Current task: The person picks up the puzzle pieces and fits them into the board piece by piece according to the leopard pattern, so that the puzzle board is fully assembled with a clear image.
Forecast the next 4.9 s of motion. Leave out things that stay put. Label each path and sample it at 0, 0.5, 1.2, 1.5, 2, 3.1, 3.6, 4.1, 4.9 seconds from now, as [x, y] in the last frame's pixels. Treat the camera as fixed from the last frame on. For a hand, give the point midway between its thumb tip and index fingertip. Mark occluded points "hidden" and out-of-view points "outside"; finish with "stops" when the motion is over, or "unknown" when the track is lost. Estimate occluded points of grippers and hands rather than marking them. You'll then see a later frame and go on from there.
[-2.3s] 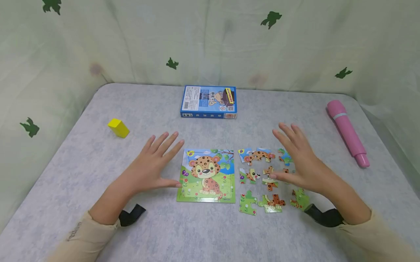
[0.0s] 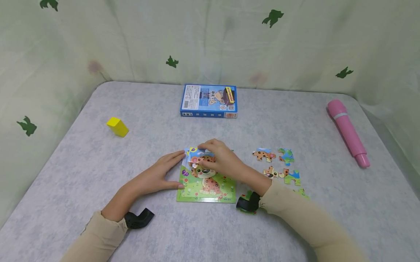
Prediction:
puzzle piece with spotted leopard forehead: [264, 154] [264, 154] [264, 154] [264, 154] [264, 154] [264, 152] [239, 147] [209, 157] [207, 159]
right hand: [192, 155] [191, 159] [191, 158] [197, 152] [246, 144] [260, 153] [236, 149] [206, 157] [203, 159]

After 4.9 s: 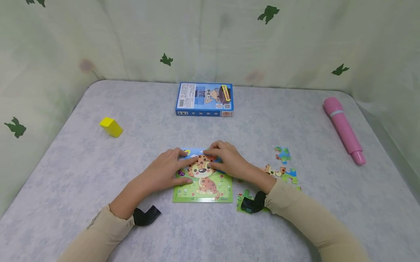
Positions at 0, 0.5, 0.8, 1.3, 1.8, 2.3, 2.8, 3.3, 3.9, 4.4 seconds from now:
puzzle piece with blue sky and leaves: [283, 154] [283, 154] [283, 154] [283, 154] [283, 153] [282, 152] [247, 157] [222, 161] [220, 160] [220, 157]
left hand: [189, 169] [189, 169] [189, 169] [189, 169] [189, 169] [190, 169] [192, 167] [201, 171] [207, 175] [196, 171]
right hand: [199, 159] [216, 147] [251, 143] [273, 148] [274, 154] [273, 153] [239, 160] [212, 161] [209, 162] [223, 160]

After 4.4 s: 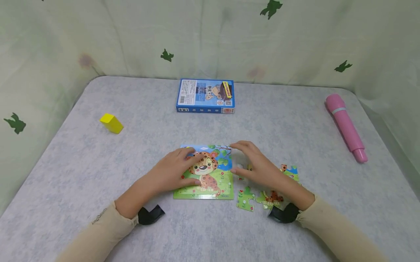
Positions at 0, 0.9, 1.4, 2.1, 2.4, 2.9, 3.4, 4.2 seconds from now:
puzzle piece with leopard eye and butterfly: hidden [247, 172] [247, 170] [203, 171] [195, 172] [192, 170] stops
left hand: [197, 169] [174, 170] unknown
right hand: [224, 158] [244, 172] [243, 173] [201, 173] [190, 174] [186, 169] [187, 169] [252, 167]

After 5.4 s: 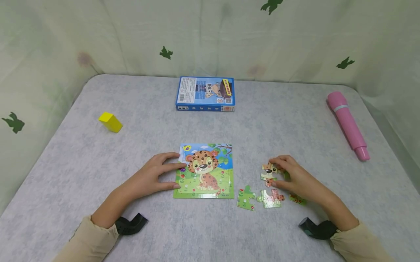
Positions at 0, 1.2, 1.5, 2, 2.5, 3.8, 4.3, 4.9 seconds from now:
puzzle piece with leopard nose and chin: [270, 172] [207, 170] stops
blue-green puzzle piece with leopard cheek: [291, 171] [291, 171] [291, 171] [291, 171] [291, 171] [290, 170] [290, 171] [267, 168]
right hand: [264, 172] [207, 168] [201, 166] [200, 166] [209, 160] [280, 169] [279, 172] [256, 170]

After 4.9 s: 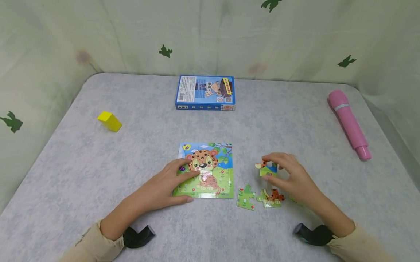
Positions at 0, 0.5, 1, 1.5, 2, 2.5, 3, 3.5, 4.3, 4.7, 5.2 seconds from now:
blue-green puzzle piece with leopard cheek: [268, 168] [227, 171] [221, 169] stops
green puzzle piece with grass and flowers: [246, 198] [246, 198] [246, 198] [246, 198] [246, 198] [246, 198] [245, 198] [236, 192] [187, 183] stops
left hand: [191, 186] [193, 185] [201, 183] [200, 183] [181, 174] [174, 175] [174, 175] unknown
right hand: [257, 169] [216, 172] [208, 169] [212, 168] [240, 183] [241, 193] [240, 197] [232, 190] [186, 181] stops

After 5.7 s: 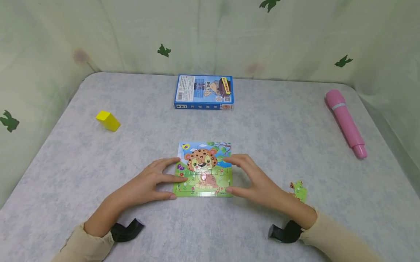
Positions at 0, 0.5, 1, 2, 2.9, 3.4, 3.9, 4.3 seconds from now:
puzzle piece with leopard body: [272, 194] [272, 194] [269, 195] [215, 184] [204, 185] stops
right hand: [219, 174] [261, 188] [263, 195] [209, 185] [196, 185] [218, 182] [278, 181] [287, 186]

